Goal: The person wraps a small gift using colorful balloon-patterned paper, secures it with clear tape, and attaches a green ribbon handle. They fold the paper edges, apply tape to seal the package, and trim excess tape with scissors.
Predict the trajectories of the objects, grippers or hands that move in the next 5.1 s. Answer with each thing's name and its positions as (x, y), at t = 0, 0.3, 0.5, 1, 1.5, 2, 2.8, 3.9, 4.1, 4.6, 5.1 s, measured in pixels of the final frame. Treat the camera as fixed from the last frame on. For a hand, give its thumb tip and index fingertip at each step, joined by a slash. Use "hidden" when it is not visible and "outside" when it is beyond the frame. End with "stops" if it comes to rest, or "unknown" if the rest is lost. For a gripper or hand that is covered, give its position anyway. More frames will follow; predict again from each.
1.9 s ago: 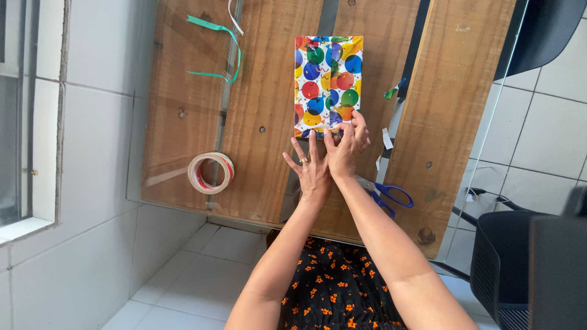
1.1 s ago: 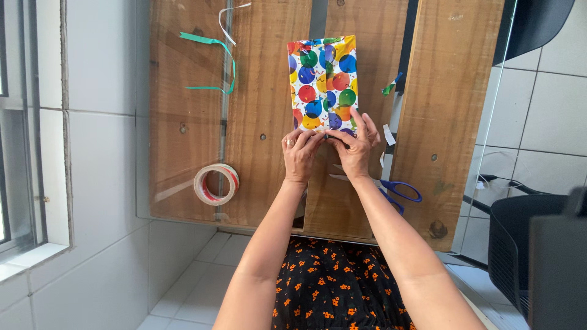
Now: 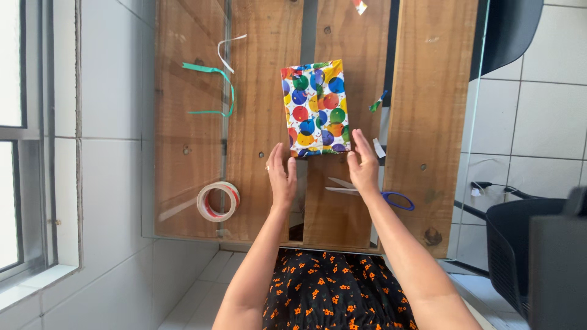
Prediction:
balloon-patterned wrapped gift: (316, 109) (313, 112) (307, 113) (330, 134) (327, 138) (305, 139) (305, 140) (308, 160) (310, 161) (314, 155) (307, 156)
blue-handled scissors: (377, 196) (377, 196) (377, 196) (377, 196) (377, 196) (377, 196) (391, 217) (415, 164) stops
left hand: (292, 160)/(283, 146) (294, 155)/(289, 147) (295, 153)/(284, 144) (329, 181)/(328, 165) (289, 159)/(289, 150) (280, 164)/(271, 150) (294, 166)/(277, 142) (293, 180)/(276, 157) (293, 179)/(277, 155) (288, 162)/(275, 144) (217, 95)/(200, 87)
right hand: (350, 151)/(353, 131) (341, 150)/(348, 131) (334, 154)/(340, 135) (337, 139)/(342, 126) (336, 150)/(336, 132) (313, 151)/(329, 129) (397, 230)/(403, 215) (348, 142)/(363, 115) (348, 104)/(359, 79) (343, 20)/outside (242, 28)/(232, 21)

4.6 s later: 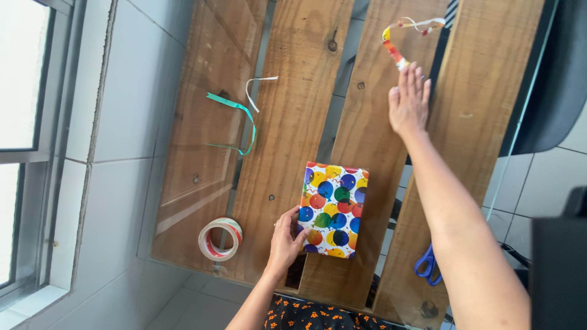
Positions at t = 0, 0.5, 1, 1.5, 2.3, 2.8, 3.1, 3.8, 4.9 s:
green ribbon: (252, 121) (252, 121) (255, 133) (286, 190) (280, 223) (283, 210) (284, 210) (314, 263) (350, 235)
thin white ribbon strip: (248, 82) (248, 82) (257, 98) (376, 174) (397, 219) stops
left hand: (308, 231)/(298, 207) (247, 144)/(232, 133) (244, 152)/(239, 150) (280, 223)/(274, 217) (300, 264)/(293, 242) (295, 251)/(297, 228) (298, 260)/(296, 232) (306, 293)/(311, 278) (323, 267)/(335, 258)
right hand: (394, 89)/(407, 66) (287, 78)/(278, 70) (250, 95)/(250, 95) (375, 173)/(377, 171) (349, 273)/(368, 251) (341, 264)/(364, 240) (338, 267)/(364, 241) (322, 288)/(320, 277) (365, 285)/(360, 268)

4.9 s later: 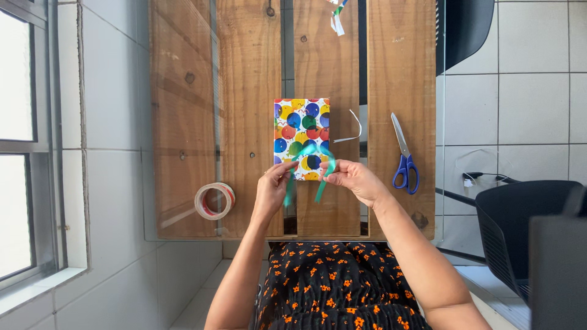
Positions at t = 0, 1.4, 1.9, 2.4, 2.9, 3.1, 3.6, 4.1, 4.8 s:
roll of clear tape: (215, 201) (215, 201) (215, 201) (215, 201) (208, 204) (214, 201) (262, 198) (270, 203) (269, 212)
green ribbon: (311, 149) (301, 143) (288, 131) (286, 136) (287, 129) (292, 125) stops
left hand: (289, 173)/(296, 161) (300, 161)/(291, 154) (292, 148)/(278, 144) (244, 200)/(231, 185) (212, 220)/(207, 213) (214, 214)/(206, 207) (258, 216)/(255, 203) (269, 221)/(267, 209) (271, 213)/(266, 196)
right hand: (329, 178)/(323, 168) (305, 157)/(310, 144) (294, 141)/(302, 127) (288, 142)/(290, 128) (289, 145)/(294, 119) (295, 146)/(297, 118) (256, 212)/(248, 183) (270, 201)/(271, 195) (281, 194)/(285, 191)

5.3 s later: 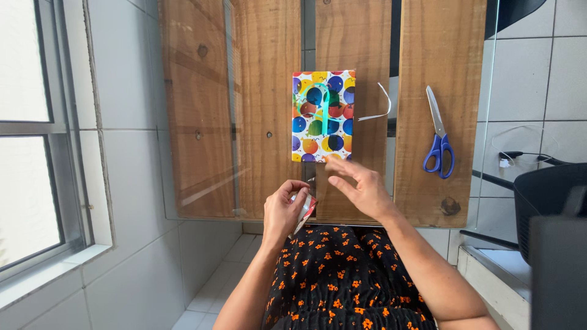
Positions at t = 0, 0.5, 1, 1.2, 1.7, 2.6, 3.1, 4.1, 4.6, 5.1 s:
blue-handled scissors: (439, 134) (440, 132) (401, 205) (367, 212) (347, 201) (342, 155) (336, 144) stops
roll of clear tape: (302, 209) (309, 216) (309, 216) (309, 216) (308, 214) (305, 212) (304, 209) (292, 203) (281, 199) (238, 184)
piece of clear tape: hidden hidden hidden hidden (311, 180) (307, 153) (301, 141) stops
left hand: (306, 188)/(305, 186) (311, 187)/(308, 187) (309, 186)/(308, 186) (309, 186)/(308, 186) (306, 188)/(306, 188) (302, 188)/(301, 187) (299, 185)/(298, 184) (299, 200)/(292, 193) (294, 204)/(277, 177) (253, 194)/(241, 175)
right hand: (333, 181)/(331, 156) (435, 160)/(448, 149) (406, 238)/(410, 199) (378, 244)/(373, 208) (356, 229)/(353, 199) (364, 169)/(352, 146) (337, 174)/(336, 161) (306, 191)/(303, 189) (294, 189)/(296, 184) (327, 163)/(325, 152)

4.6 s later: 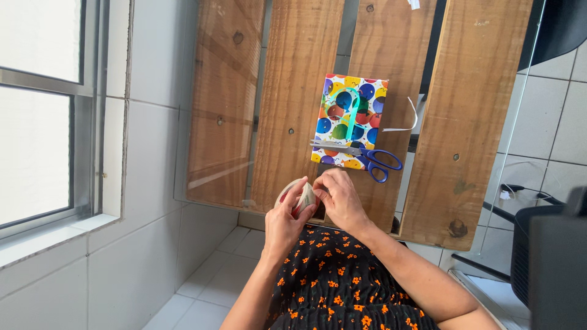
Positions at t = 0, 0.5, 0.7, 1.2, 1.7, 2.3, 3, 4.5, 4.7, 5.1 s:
blue-handled scissors: (359, 153) (359, 153) (356, 150) (365, 166) (385, 180) (407, 197) (376, 200) (364, 187) (363, 188) (373, 188)
roll of clear tape: (298, 199) (254, 177) (246, 170) (251, 173) stops
piece of clear tape: (324, 144) (324, 144) (320, 142) (326, 159) (345, 171) (353, 162) (334, 171) (322, 175) (322, 175) (327, 180)
left hand: (315, 206)/(303, 177) (270, 189)/(262, 169) (262, 182)/(258, 165) (298, 161)/(292, 151) (346, 166)/(341, 165) (359, 160)/(359, 164) (333, 176)/(335, 174) (261, 201)/(261, 202) (258, 203)/(256, 205) (280, 185)/(277, 183)
right hand: (316, 191)/(318, 187) (350, 171)/(350, 159) (372, 171)/(374, 149) (384, 184)/(381, 158) (408, 198)/(401, 169) (430, 211)/(420, 191) (387, 230)/(382, 198) (371, 208)/(372, 179) (370, 209)/(371, 178) (387, 206)/(382, 178)

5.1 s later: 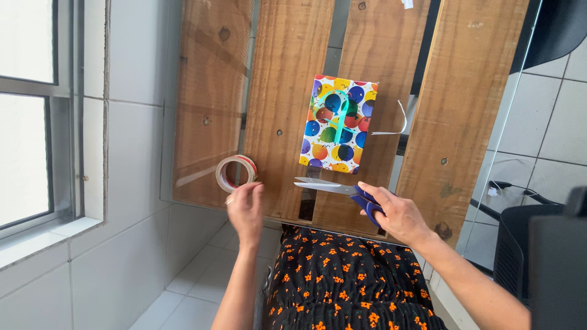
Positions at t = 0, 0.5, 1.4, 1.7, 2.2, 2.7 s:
blue-handled scissors: (353, 192) (366, 196) (444, 160) (440, 156) stops
piece of clear tape: (308, 182) (322, 186) (343, 170) (352, 167) (366, 134) (334, 117)
left hand: (260, 187)/(257, 186) (322, 181)/(319, 179) (338, 174)/(343, 173) (343, 174)/(348, 172) (319, 141)/(318, 142) (327, 117)/(324, 126)
right hand: (366, 211)/(362, 183) (380, 215)/(374, 185) (436, 183)/(455, 162) (360, 177)/(362, 166) (365, 143)/(370, 134) (336, 118)/(358, 97)

